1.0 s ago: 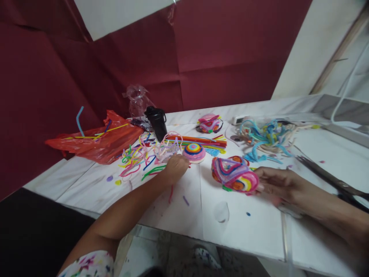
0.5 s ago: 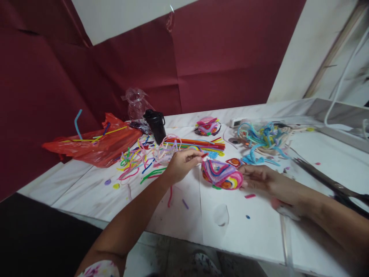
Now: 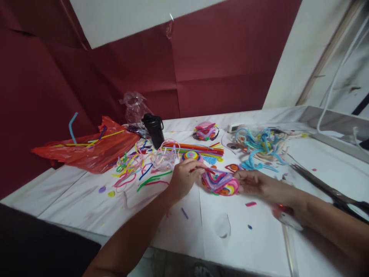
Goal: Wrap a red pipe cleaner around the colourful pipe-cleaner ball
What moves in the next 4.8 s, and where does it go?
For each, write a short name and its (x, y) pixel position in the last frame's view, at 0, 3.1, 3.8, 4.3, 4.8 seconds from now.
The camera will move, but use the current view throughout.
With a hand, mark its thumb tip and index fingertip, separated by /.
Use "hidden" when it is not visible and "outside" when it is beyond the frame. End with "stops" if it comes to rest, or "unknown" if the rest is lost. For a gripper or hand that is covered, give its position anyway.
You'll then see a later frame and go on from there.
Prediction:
colourful pipe-cleaner ball with pink and purple V pattern: (220, 182) (216, 207) (214, 189) (214, 195) (214, 197)
short red pipe cleaner: (193, 169) outside (255, 223) (243, 190) (219, 183)
left hand: (202, 170)/(207, 169) (215, 257)/(220, 260) (205, 191)/(204, 190) (212, 185)/(203, 186) (213, 187)/(209, 187)
right hand: (235, 191)/(236, 190) outside (273, 240)/(270, 242) (261, 202)/(255, 201) (234, 184)/(230, 187)

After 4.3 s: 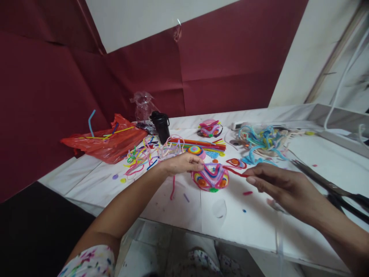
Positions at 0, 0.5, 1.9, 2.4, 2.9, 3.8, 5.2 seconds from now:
colourful pipe-cleaner ball with pink and purple V pattern: (211, 178) (212, 181) (211, 182) (211, 183) (210, 185) (211, 185) (213, 186)
short red pipe cleaner: (235, 172) (217, 169) (216, 172) (217, 172) (215, 173) (217, 174) (218, 175)
left hand: (209, 169)/(202, 172) (211, 172)/(208, 174) (216, 173)/(209, 175) (217, 175)/(210, 176) (217, 177)/(210, 177) stops
right hand: (247, 179)/(246, 183) (229, 169)/(226, 173) (224, 170)/(224, 176) (225, 174)/(228, 180) (222, 179)/(220, 182) (228, 172)/(222, 178) (220, 188)/(221, 173)

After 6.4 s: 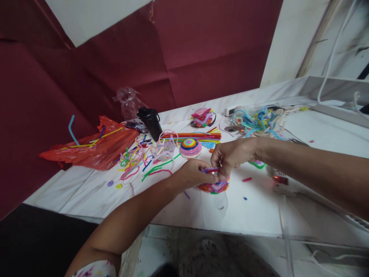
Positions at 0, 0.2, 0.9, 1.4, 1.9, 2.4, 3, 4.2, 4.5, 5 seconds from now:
left hand: (220, 180)/(212, 180) (220, 180)/(212, 179) (214, 185)/(209, 182) (212, 179)/(210, 183) (219, 176)/(214, 178) (219, 174)/(214, 176) (216, 179)/(210, 177) (211, 177)/(211, 178) stops
right hand: (221, 188)/(223, 174) (221, 188)/(223, 175) (219, 186)/(223, 174) (219, 187)/(221, 174) (221, 188)/(225, 176) (222, 189)/(224, 176) (222, 188)/(224, 177) (218, 179)/(221, 170) (219, 176)/(223, 172) (220, 175)/(221, 170)

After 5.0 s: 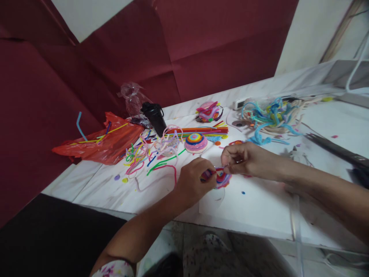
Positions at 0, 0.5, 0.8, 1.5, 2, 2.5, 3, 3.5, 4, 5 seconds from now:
colourful pipe-cleaner ball with pink and purple V pattern: (219, 178) (218, 178) (217, 177) (217, 177) (213, 174) (209, 165) (208, 164) stops
short red pipe cleaner: (218, 169) (219, 168) (218, 167) (214, 168) (213, 163) (209, 153) (209, 151) (206, 148) (203, 149) (207, 150)
left hand: (214, 175)/(216, 174) (213, 175)/(220, 175) (220, 180)/(220, 173) (212, 174)/(213, 167) (210, 167)/(210, 164) (207, 156)/(205, 152) (207, 156)/(204, 151) (204, 153)/(202, 149) (204, 153)/(201, 148) (207, 157)/(202, 149)
right hand: (224, 172)/(226, 167) (223, 174)/(224, 163) (221, 172)/(224, 163) (220, 172)/(223, 164) (216, 170)/(222, 163) (212, 159)/(215, 153) (211, 156)/(213, 151) (211, 149)/(207, 153) (213, 149)/(205, 155) (213, 149)/(213, 151)

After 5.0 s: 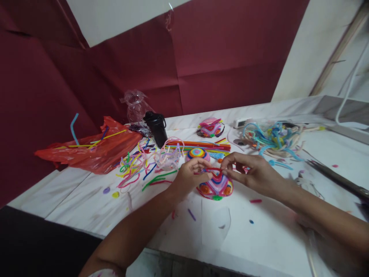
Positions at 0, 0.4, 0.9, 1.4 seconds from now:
colourful pipe-cleaner ball with pink and purple V pattern: (215, 185) (215, 185) (212, 172) (208, 167)
short red pipe cleaner: (216, 169) (227, 165) (280, 174) (280, 174)
left hand: (217, 178)/(210, 168) (214, 179)/(206, 164) (210, 173)/(200, 159) (208, 167)/(199, 157)
right hand: (224, 170)/(223, 171) (232, 164)/(238, 154) (293, 169)/(293, 170) (353, 222)/(352, 218)

